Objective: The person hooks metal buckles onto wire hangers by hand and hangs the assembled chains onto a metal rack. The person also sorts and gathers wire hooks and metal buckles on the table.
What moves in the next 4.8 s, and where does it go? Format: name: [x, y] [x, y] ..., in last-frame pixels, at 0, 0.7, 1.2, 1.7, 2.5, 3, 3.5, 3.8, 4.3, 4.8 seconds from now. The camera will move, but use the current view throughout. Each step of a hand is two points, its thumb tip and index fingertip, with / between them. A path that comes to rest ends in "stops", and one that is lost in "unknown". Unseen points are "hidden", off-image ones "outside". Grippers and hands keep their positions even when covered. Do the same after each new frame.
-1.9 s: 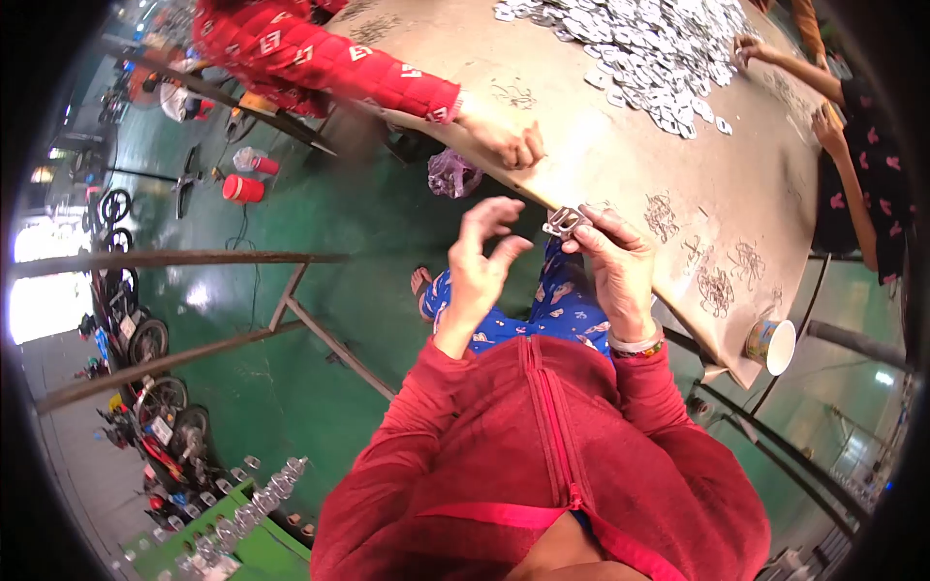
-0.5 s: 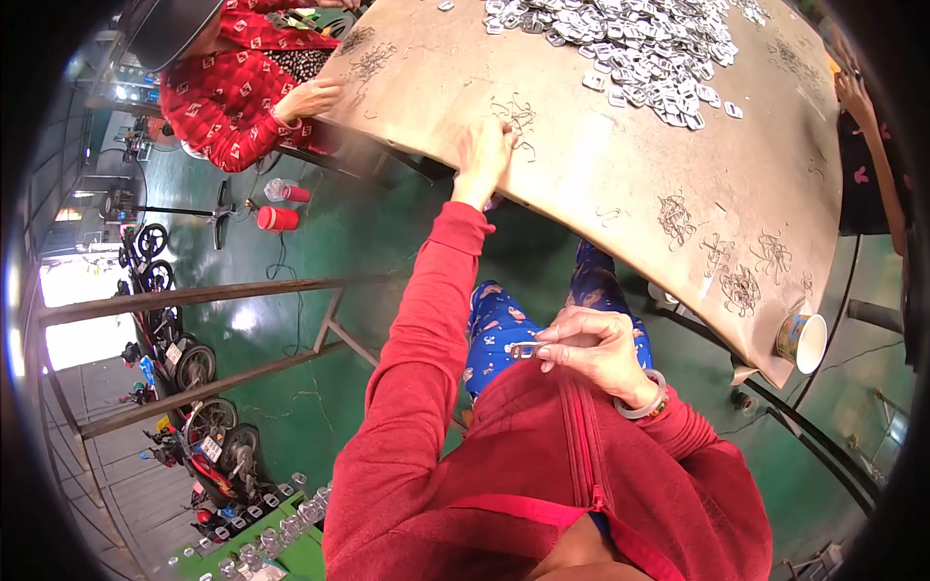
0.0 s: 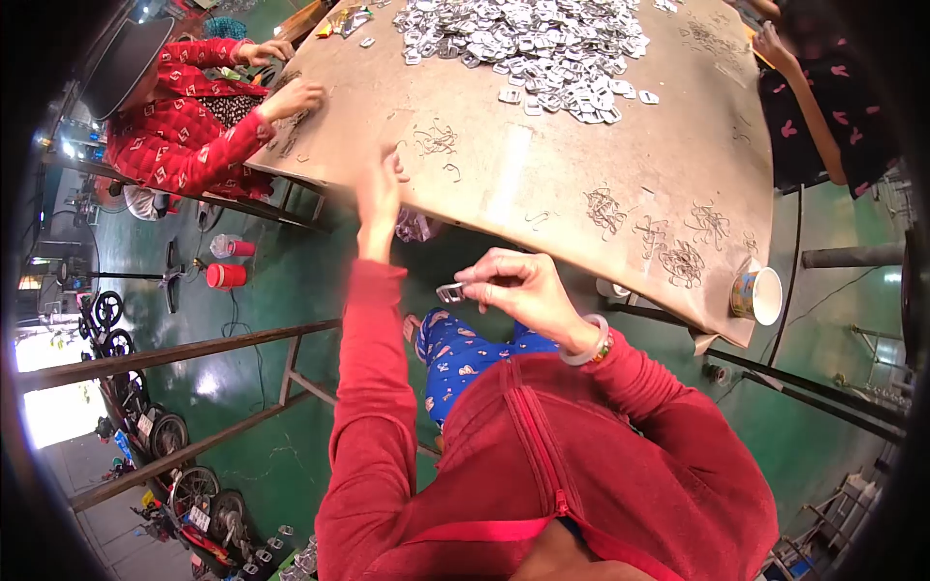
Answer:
chain of metal buckles and wire hooks: [452, 292] [462, 277] [462, 275] [478, 274] [464, 251] [457, 250] [447, 289] [454, 285] [458, 301] [461, 282]
silver metal buckle: hidden hidden [606, 101] [487, 220] [458, 237] hidden hidden hidden hidden hidden
left hand: [394, 157]/[393, 148] [459, 275]/[451, 270] [449, 269]/[445, 268] [462, 268]/[462, 264] [468, 268]/[457, 262] [414, 131]/[414, 126] [389, 162]/[392, 160] [450, 299]/[443, 292] [441, 286]/[444, 282] [450, 280]/[451, 278]
right hand: [471, 291]/[461, 281] [474, 284]/[473, 270] [607, 105]/[603, 96] [510, 214]/[501, 199] [477, 243]/[474, 229] [476, 251]/[472, 237] [465, 282]/[460, 269] [469, 285]/[465, 266] [522, 223]/[517, 217] [601, 115]/[600, 97]

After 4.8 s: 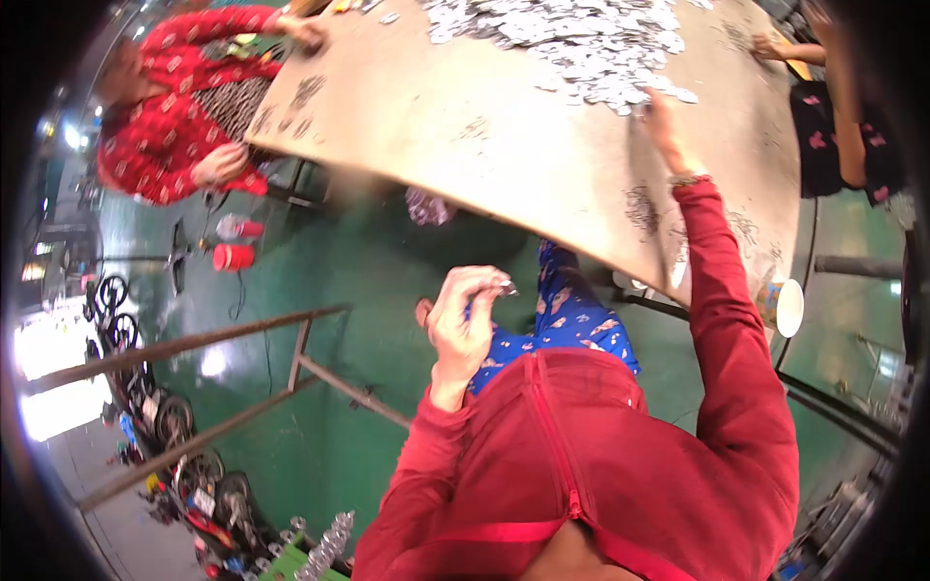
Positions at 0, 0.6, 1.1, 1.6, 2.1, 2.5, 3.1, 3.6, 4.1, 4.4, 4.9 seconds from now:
chain of metal buckles and wire hooks: [504, 288] [510, 306] [497, 250] [493, 271] [498, 306] [516, 292] [544, 272] [533, 303] [497, 264] [504, 278] [498, 297]
silver metal buckle: [641, 107] [499, 263] hidden hidden hidden hidden hidden hidden hidden hidden hidden
silver metal buckle: hidden hidden hidden hidden hidden hidden [655, 104] [510, 265] hidden hidden hidden
left hand: [492, 285]/[494, 284] [507, 286]/[501, 283] [448, 114]/[463, 100] [442, 119]/[438, 114] [488, 288]/[481, 280] [483, 274]/[487, 268] [508, 267]/[507, 264] [505, 284]/[507, 280] [443, 162]/[446, 150] [470, 108]/[472, 104] [467, 200]/[462, 196]
right hand: [640, 110]/[639, 91] [528, 268]/[521, 251] [518, 252]/[516, 238] [515, 274]/[509, 259] [513, 281]/[512, 259] [550, 266]/[541, 254] [646, 117]/[647, 113] [537, 277]/[525, 259] [521, 267]/[516, 250] [524, 281]/[514, 270] [518, 297]/[507, 274]

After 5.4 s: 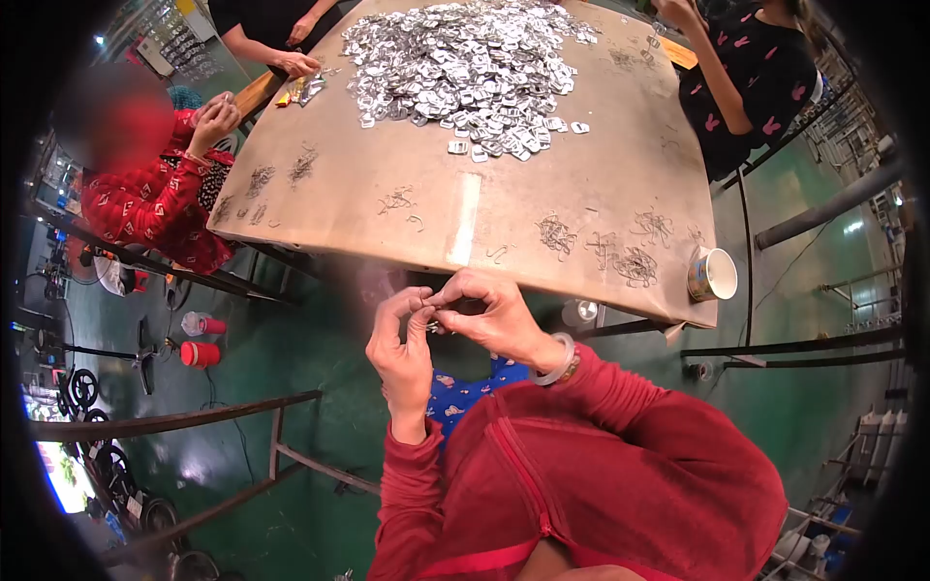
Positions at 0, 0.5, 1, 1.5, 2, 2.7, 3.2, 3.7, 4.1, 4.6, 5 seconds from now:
chain of metal buckles and wire hooks: [434, 320] [447, 299] [454, 328] [465, 341] [448, 323] [435, 300] [422, 321] [445, 309] [468, 297] [444, 292] [444, 329]
silver metal buckle: hidden hidden [573, 128] [447, 276] [432, 295] hidden hidden hidden hidden hidden hidden
silver metal buckle: hidden hidden hidden hidden hidden hidden hidden hidden hidden [547, 149] [429, 282]
left hand: [425, 305]/[419, 305] [422, 304]/[420, 304] [439, 320]/[431, 320] [439, 328]/[437, 328] [447, 324]/[433, 315] [401, 195]/[398, 185] [368, 212]/[371, 210] [438, 305]/[430, 302] [447, 288]/[445, 284] [428, 290]/[426, 285] [436, 301]/[434, 298]
right hand: [442, 315]/[435, 305] [543, 123]/[549, 126] [578, 125]/[579, 119] [473, 266]/[465, 256] [452, 298]/[453, 285] [454, 306]/[453, 294] [442, 322]/[436, 311] [452, 308]/[448, 294] [482, 266]/[474, 254] [548, 158]/[541, 148] [452, 281]/[441, 270]

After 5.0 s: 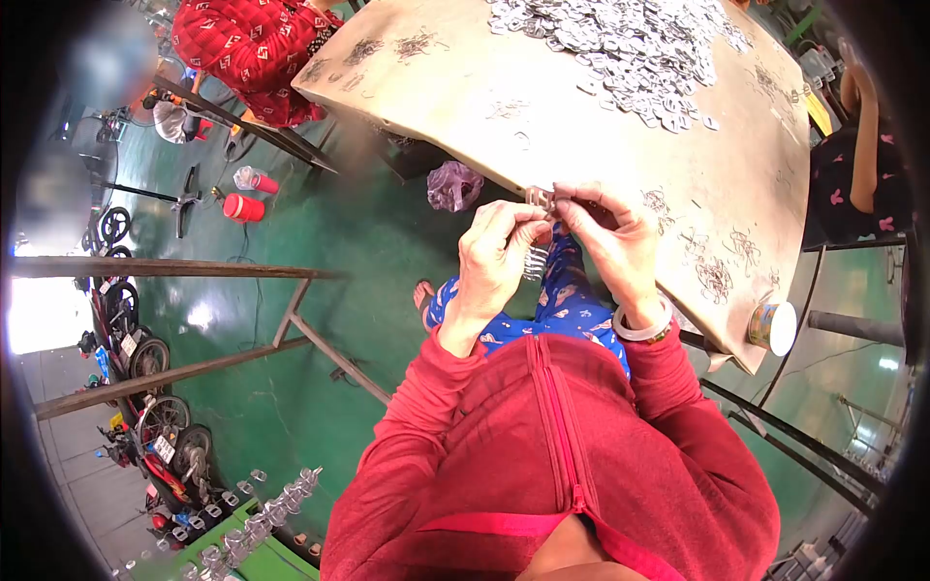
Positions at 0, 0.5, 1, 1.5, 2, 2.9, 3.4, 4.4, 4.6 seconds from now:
chain of metal buckles and wire hooks: [535, 256] [541, 203] [542, 228] [542, 249] [547, 261] [547, 248] [548, 202] [528, 221] [542, 231]
silver metal buckle: hidden hidden hidden hidden hidden [581, 183] [550, 187] hidden hidden
left hand: [536, 223]/[534, 219] [507, 130]/[504, 132] [521, 102]/[523, 90] [527, 191]/[524, 184] [536, 225]/[528, 220] [553, 219]/[555, 210] [520, 180]/[514, 165] [495, 114]/[499, 113] [537, 191]/[532, 181]
right hand: [564, 209]/[558, 193] [564, 214]/[561, 195] [562, 237]/[554, 225] [550, 233]/[544, 217] [559, 237]/[557, 221] [602, 181]/[592, 169] [572, 196]/[574, 181] [550, 185]/[547, 164] [558, 194]/[554, 179]

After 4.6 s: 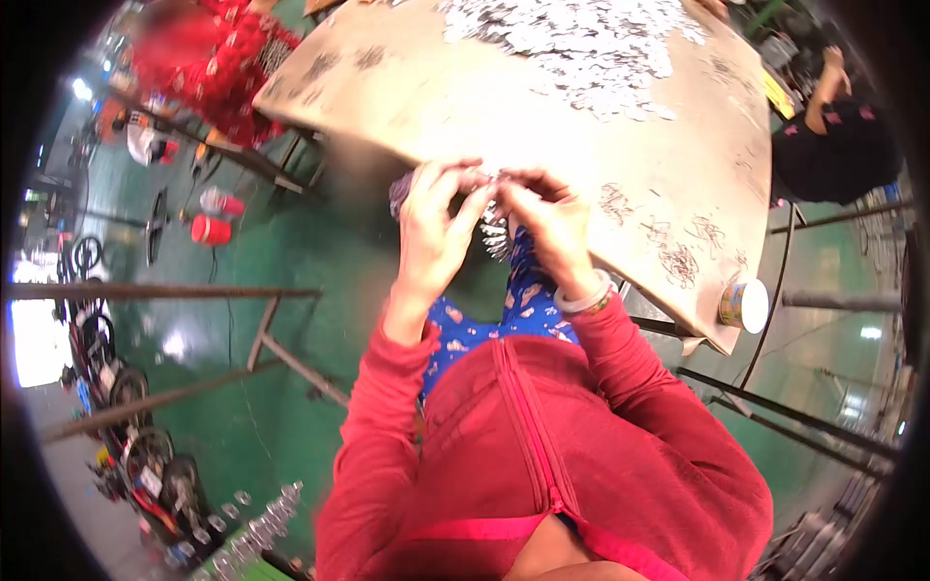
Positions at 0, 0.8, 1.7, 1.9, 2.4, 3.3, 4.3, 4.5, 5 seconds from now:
chain of metal buckles and wire hooks: [494, 225] [518, 191] [493, 246] [495, 233] [486, 194] [463, 241] [423, 233] [436, 234] [473, 275]
silver metal buckle: hidden [615, 113] [495, 196] [491, 200] hidden hidden hidden hidden hidden
silver metal buckle: hidden hidden hidden hidden hidden hidden [587, 112] [594, 118] [485, 217]
left hand: [486, 187]/[481, 177] [485, 179]/[485, 176] [496, 218]/[491, 213] [489, 223]/[482, 212] [444, 113]/[437, 114] [457, 209]/[455, 203] [401, 170]/[398, 160] [410, 178]/[407, 168] [469, 248]/[471, 245]
right hand: [508, 188]/[503, 174] [610, 116]/[619, 120] [518, 205]/[511, 188] [512, 206]/[507, 191] [504, 202]/[499, 187] [478, 221]/[476, 204] [581, 106]/[583, 92] [594, 108]/[591, 100] [505, 221]/[496, 205]

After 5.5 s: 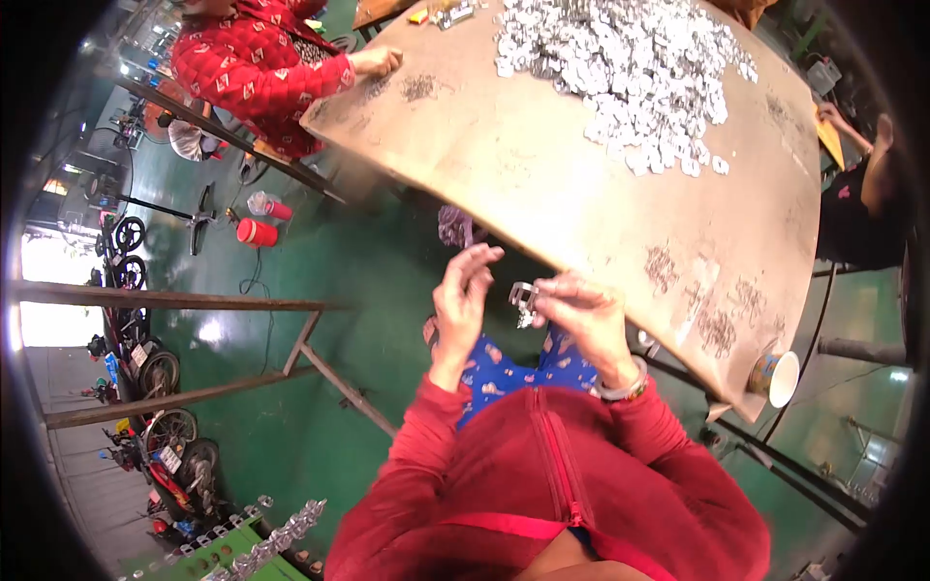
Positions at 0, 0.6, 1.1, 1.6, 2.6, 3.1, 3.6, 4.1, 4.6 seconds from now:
chain of metal buckles and wire hooks: [523, 302] [525, 295] [514, 377] [520, 317] [521, 338] [521, 308] [519, 308] [519, 333] [536, 351]
silver metal buckle: hidden hidden hidden hidden [544, 271] [524, 294] hidden hidden hidden
left hand: [497, 266]/[495, 251] [518, 148]/[521, 143] [518, 312]/[519, 300] [488, 276]/[488, 267] [525, 300]/[527, 292] [501, 284]/[496, 271] [489, 170]/[483, 171] [519, 162]/[513, 155] [519, 160]/[522, 153]
right hand: [540, 306]/[537, 287] [543, 299]/[538, 285] [537, 302]/[538, 286] [550, 270]/[536, 251] [574, 263]/[569, 250] [544, 301]/[545, 286] [536, 311]/[535, 298] [538, 336]/[532, 326] [547, 356]/[538, 348]

